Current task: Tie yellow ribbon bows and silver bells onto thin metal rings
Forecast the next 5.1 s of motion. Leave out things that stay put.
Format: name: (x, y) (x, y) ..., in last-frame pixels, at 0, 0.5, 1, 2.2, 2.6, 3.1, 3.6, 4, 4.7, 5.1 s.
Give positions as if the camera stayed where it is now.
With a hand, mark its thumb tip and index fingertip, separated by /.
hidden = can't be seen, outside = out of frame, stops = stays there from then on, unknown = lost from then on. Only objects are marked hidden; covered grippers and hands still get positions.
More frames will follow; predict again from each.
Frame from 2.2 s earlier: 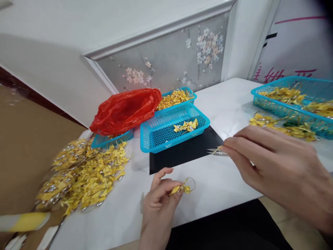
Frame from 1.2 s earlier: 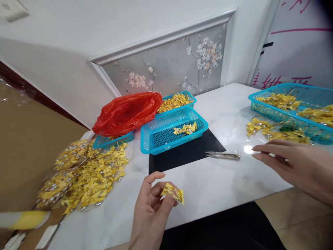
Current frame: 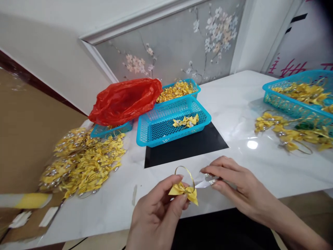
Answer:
metal ring with yellow bow and silver bell: (184, 190) (187, 191) (186, 190) (174, 184) (169, 181) (173, 194) (170, 196) (176, 202) stops
metal thread snips: (210, 182) (203, 185) (199, 183) (227, 145) (231, 145) stops
left hand: (189, 192)/(183, 178) (192, 196)/(186, 180) (194, 196)/(188, 181) (179, 189)/(174, 174) (176, 186)/(168, 174) (175, 200)/(174, 189) (168, 199)/(168, 210) (174, 199)/(175, 205) (178, 202)/(179, 215) (157, 191)/(173, 199)
right hand: (212, 181)/(200, 175) (206, 183)/(196, 182) (203, 184)/(194, 184) (231, 149)/(224, 142) (264, 136)/(255, 127) (183, 193)/(169, 199) (177, 192)/(178, 208) (178, 187)/(183, 204) (182, 190)/(183, 209) (179, 187)/(184, 206)

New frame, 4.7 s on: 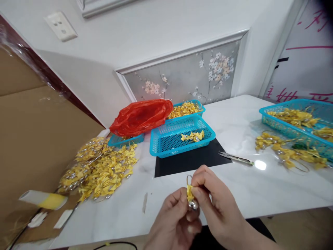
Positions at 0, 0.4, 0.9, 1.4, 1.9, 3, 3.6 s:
metal ring with yellow bow and silver bell: (191, 194) (189, 195) (174, 192) (159, 209) (128, 226) (123, 228) (82, 214)
sewing needle with yellow thread: hidden hidden (188, 188) (167, 199) (145, 210) hidden (161, 189)
left hand: (193, 194)/(193, 208) (177, 184)/(188, 195) (170, 184)/(171, 193) (145, 202)/(153, 195) (125, 221)/(128, 226) (115, 232)/(126, 237) (91, 213)/(88, 209)
right hand: (196, 187)/(197, 202) (193, 185)/(197, 200) (190, 185)/(190, 192) (168, 201)/(174, 215) (144, 207)/(151, 214) (118, 219)/(130, 225) (162, 192)/(163, 193)

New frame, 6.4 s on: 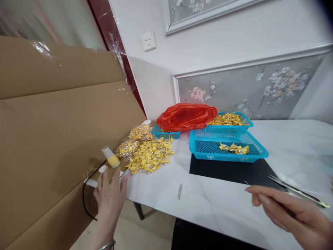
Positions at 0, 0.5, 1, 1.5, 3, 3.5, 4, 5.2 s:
sewing needle with yellow thread: (247, 184) (244, 187) (211, 201) (219, 189) (227, 204) (230, 204) (246, 196) (326, 178)
left hand: (126, 173)/(124, 167) (186, 190)/(187, 197) (209, 194)/(206, 202) (214, 198)/(215, 192) (216, 207)/(210, 215) (216, 205)/(202, 205) (219, 211)/(203, 211) (244, 129)/(242, 126)
right hand: (261, 196)/(248, 190) (255, 198)/(241, 194) (211, 204)/(205, 200) (228, 199)/(219, 208) (241, 205)/(233, 212) (246, 205)/(235, 212) (258, 197)/(246, 201) outside/(320, 181)

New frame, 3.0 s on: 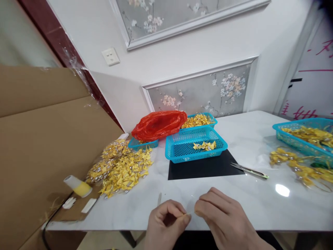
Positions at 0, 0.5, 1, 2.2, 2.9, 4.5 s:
metal ring with yellow bow and silver bell: hidden hidden hidden (206, 137) (230, 177) (198, 199)
sewing needle with yellow thread: (194, 210) (197, 209) (209, 197) (263, 163) (239, 168) (201, 193)
left hand: (188, 215)/(183, 225) (185, 215)/(173, 219) (187, 220)/(175, 225) (210, 132)/(209, 129) (226, 160)/(227, 173) (195, 199)/(189, 190)
right hand: (205, 207)/(198, 217) (209, 205)/(200, 216) (218, 195)/(209, 202) (273, 169)/(261, 167) (253, 176)/(238, 171) (203, 194)/(209, 212)

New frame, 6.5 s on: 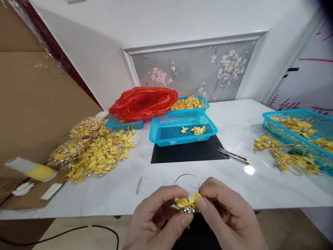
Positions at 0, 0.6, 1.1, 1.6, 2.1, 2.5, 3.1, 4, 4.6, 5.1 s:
metal ring with yellow bow and silver bell: (188, 201) (187, 200) (178, 202) (185, 199) (167, 184) (164, 182) (172, 185) (174, 182) stops
sewing needle with yellow thread: (195, 187) (194, 187) (189, 192) (191, 192) (182, 192) (178, 182) (185, 183) (181, 181) stops
left hand: (192, 212)/(187, 198) (185, 201)/(185, 195) (175, 200)/(174, 199) (181, 200)/(177, 196) (168, 195)/(164, 180) (169, 196)/(163, 179) (172, 191)/(163, 179) (170, 195)/(167, 185) (171, 192)/(164, 183) (170, 191)/(165, 183)
right hand: (198, 198)/(198, 212) (196, 197)/(194, 211) (201, 195)/(190, 203) (199, 191)/(193, 203) (192, 191)/(184, 196) (192, 183)/(178, 187) (200, 191)/(184, 194) (199, 187)/(180, 185) (198, 188)/(180, 188) (199, 190)/(181, 191)

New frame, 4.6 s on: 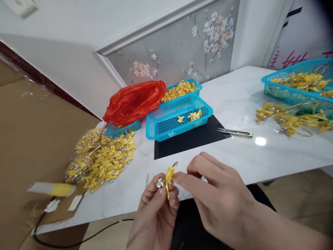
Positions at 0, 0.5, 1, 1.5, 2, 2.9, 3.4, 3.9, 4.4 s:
metal ring with yellow bow and silver bell: (169, 177) (169, 177) (171, 179) (175, 184) (177, 187) (171, 188) (172, 187) (174, 189) (178, 200)
sewing needle with yellow thread: (173, 176) (173, 177) (176, 176) (182, 178) (184, 180) (180, 183) (181, 182) (184, 181) (189, 186)
left hand: (168, 188)/(159, 180) (168, 186)/(162, 179) (171, 187)/(167, 181) (173, 188)/(171, 185) (173, 192)/(171, 189) (169, 193)/(167, 184) (166, 188)/(167, 182) (171, 201)/(166, 191) (174, 219)/(172, 199)
right hand: (189, 180)/(173, 182) (190, 182)/(175, 185) (191, 173)/(181, 187) (187, 180)/(176, 196) (190, 180)/(176, 196) (187, 183)/(173, 195) (192, 183)/(174, 189) (194, 180)/(180, 191) (193, 182)/(188, 198)

